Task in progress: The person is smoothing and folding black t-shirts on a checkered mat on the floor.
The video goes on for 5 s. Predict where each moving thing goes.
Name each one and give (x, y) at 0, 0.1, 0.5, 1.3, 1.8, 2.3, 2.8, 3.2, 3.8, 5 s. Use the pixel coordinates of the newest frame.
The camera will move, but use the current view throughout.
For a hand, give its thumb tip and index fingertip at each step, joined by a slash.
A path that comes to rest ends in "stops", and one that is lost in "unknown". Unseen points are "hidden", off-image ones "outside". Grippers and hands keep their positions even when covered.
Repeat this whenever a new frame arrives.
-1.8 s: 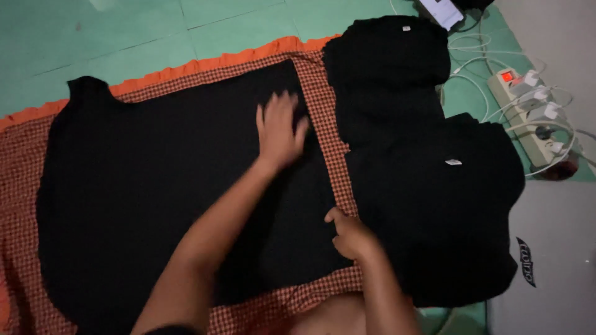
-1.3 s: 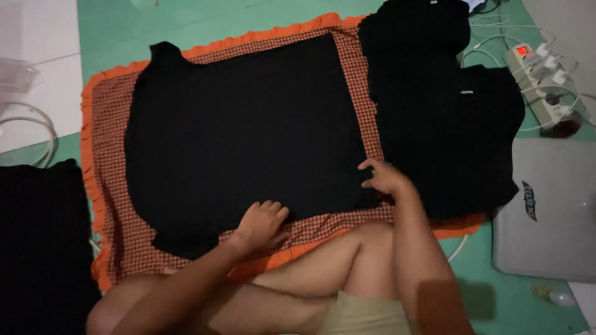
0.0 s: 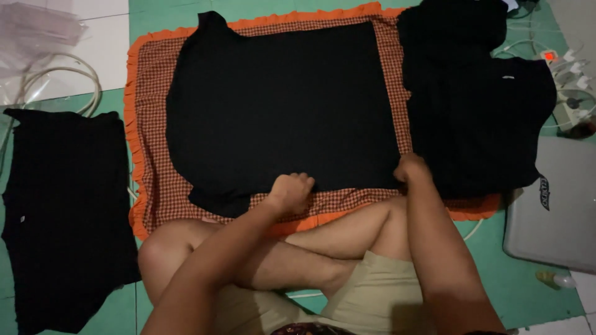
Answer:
black t-shirt with small yellow logo: (279, 110) (277, 110) (272, 117) (266, 122) (252, 124) (251, 123) (258, 120) (278, 106) (285, 112) (290, 116)
left hand: (303, 201)/(306, 184) (309, 205)/(317, 188) (295, 191)/(295, 179) (179, 178)/(176, 178) (173, 169)/(161, 173) (168, 172)/(153, 179) (161, 175)/(161, 180) (189, 149)/(189, 150) (234, 197)/(227, 185) (254, 203)/(233, 186)
right hand: (405, 178)/(408, 168) (404, 176)/(410, 164) (353, 183)/(359, 176) (225, 191)/(226, 182) (205, 192)/(209, 185) (183, 194)/(186, 181) (182, 189)/(186, 185) (293, 151)/(294, 141) (369, 178)/(385, 176) (392, 156)/(409, 156)

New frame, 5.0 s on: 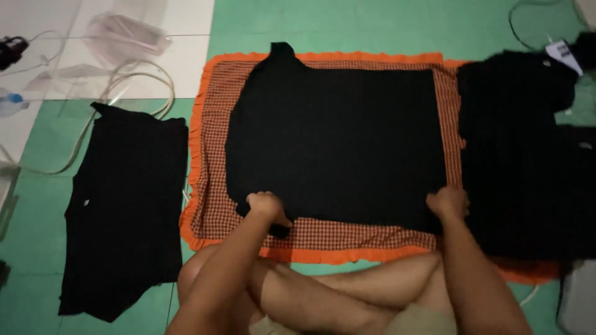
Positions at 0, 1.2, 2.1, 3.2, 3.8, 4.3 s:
black t-shirt with small yellow logo: (333, 144) (331, 147) (334, 135) (340, 139) (346, 141) (338, 135)
left hand: (292, 226)/(271, 206) (322, 224)/(320, 210) (319, 205)/(318, 204) (384, 255)/(396, 234) (386, 229)/(400, 205) (388, 242)/(397, 204)
right hand: (429, 195)/(446, 197) (442, 193)/(453, 197) (427, 219)/(437, 216) (428, 210)/(438, 186) (458, 223)/(461, 209) (462, 216)/(463, 210)

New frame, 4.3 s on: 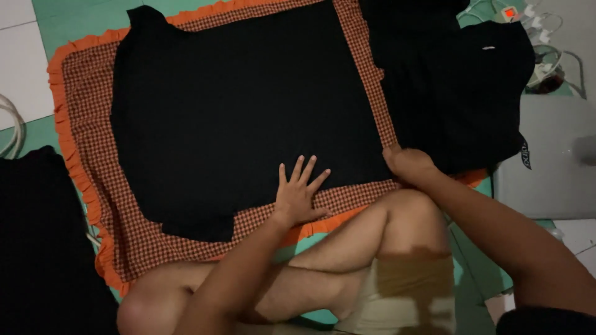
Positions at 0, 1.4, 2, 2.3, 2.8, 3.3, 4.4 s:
black t-shirt with small yellow logo: (242, 114) (243, 124) (248, 119) (241, 126) (237, 127) (231, 135) (234, 133)
left hand: (329, 214)/(328, 171) (312, 193)/(306, 179) (138, 202)/(129, 206) (135, 204)/(128, 210) (123, 212)/(126, 210) (126, 212)/(122, 213) (114, 195)/(108, 185)
right hand: (395, 159)/(395, 153) (358, 154)/(365, 122) (229, 208)/(220, 191) (165, 254)/(158, 232) (162, 231)/(161, 221) (157, 243)/(157, 230) (131, 232)/(136, 222)

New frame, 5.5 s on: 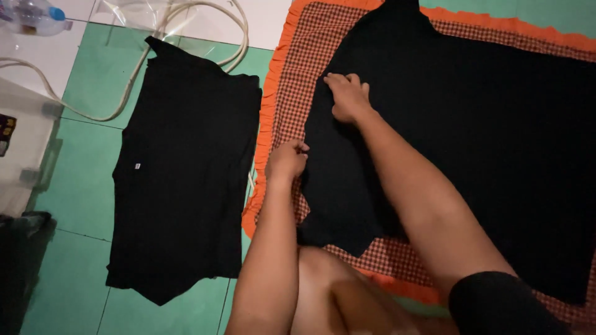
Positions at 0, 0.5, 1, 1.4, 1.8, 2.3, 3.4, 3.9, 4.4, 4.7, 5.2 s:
black t-shirt with small yellow logo: (447, 149) (447, 153) (461, 164) (461, 164) (463, 154) (464, 160) (484, 165) stops
left hand: (303, 157)/(306, 151) (311, 163)/(311, 143) (344, 204)/(334, 206) (401, 243)/(390, 231) (378, 243)/(388, 220) (374, 234)/(384, 220) (552, 190)/(572, 167) (581, 169)/(584, 136) (590, 136)/(587, 100) (564, 121)/(561, 90) (522, 115)/(512, 81)
right hand: (339, 106)/(327, 79) (340, 110)/(324, 90) (392, 212)/(391, 203) (542, 277)/(548, 261) (557, 305)/(562, 286) (576, 310)/(573, 301) (534, 237)/(540, 242) (538, 246)/(543, 235) (534, 246)/(542, 240) stops

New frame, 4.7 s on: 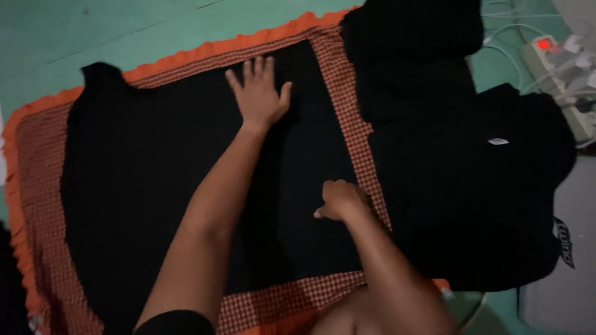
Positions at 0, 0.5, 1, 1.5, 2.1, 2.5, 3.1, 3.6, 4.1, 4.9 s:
black t-shirt with small yellow logo: (200, 186) (200, 186) (200, 186) (187, 192) (188, 202) (188, 202) (188, 202) (183, 203) (193, 199) (176, 204)
left hand: (287, 85)/(267, 58) (255, 96)/(230, 68) (208, 268)/(202, 255) (206, 296)/(197, 276) (139, 252)/(110, 228) (141, 255)/(109, 231) (110, 246)/(71, 235) (102, 271)/(101, 266) (96, 267)/(86, 247) (94, 271)/(92, 262)
right hand: (321, 215)/(332, 197) (318, 219)/(333, 198) (322, 205)/(334, 194) (346, 259)/(360, 248) (272, 266)/(274, 204) (279, 267)/(279, 205) (262, 266)/(255, 213) (172, 256)/(153, 216) (88, 187)/(77, 173) (93, 233)/(74, 206)

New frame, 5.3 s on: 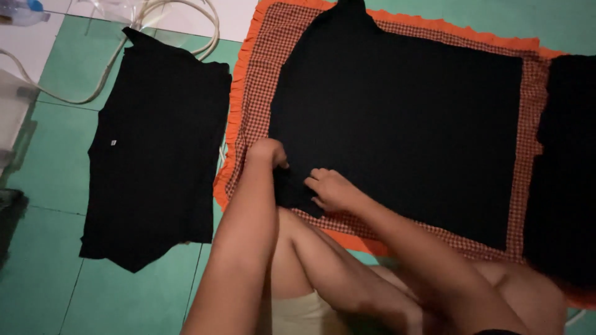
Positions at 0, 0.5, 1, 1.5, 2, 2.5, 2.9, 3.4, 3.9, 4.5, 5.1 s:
black t-shirt with small yellow logo: (393, 132) (405, 134) (405, 130) (413, 131) (405, 125) (411, 126) (421, 121) (423, 104) (415, 102) (416, 101) (408, 101)
left hand: (284, 172)/(274, 169) (343, 198)/(334, 182) (323, 201)/(317, 192) (328, 188)/(324, 180) (335, 196)/(334, 180) (328, 191)/(323, 177) (327, 183)/(331, 176) (340, 145)/(335, 143) (350, 125)/(345, 128) (355, 115)/(350, 117) (348, 116)/(343, 113)
right hand: (315, 200)/(309, 184) (454, 215)/(457, 204) (485, 254)/(490, 249) (503, 248)/(499, 237) (486, 242)/(489, 231) (504, 252)/(501, 233) (526, 239)/(525, 230) (525, 193)/(526, 187) (528, 158)/(531, 161) (522, 159)/(523, 147) (504, 162)/(514, 141)

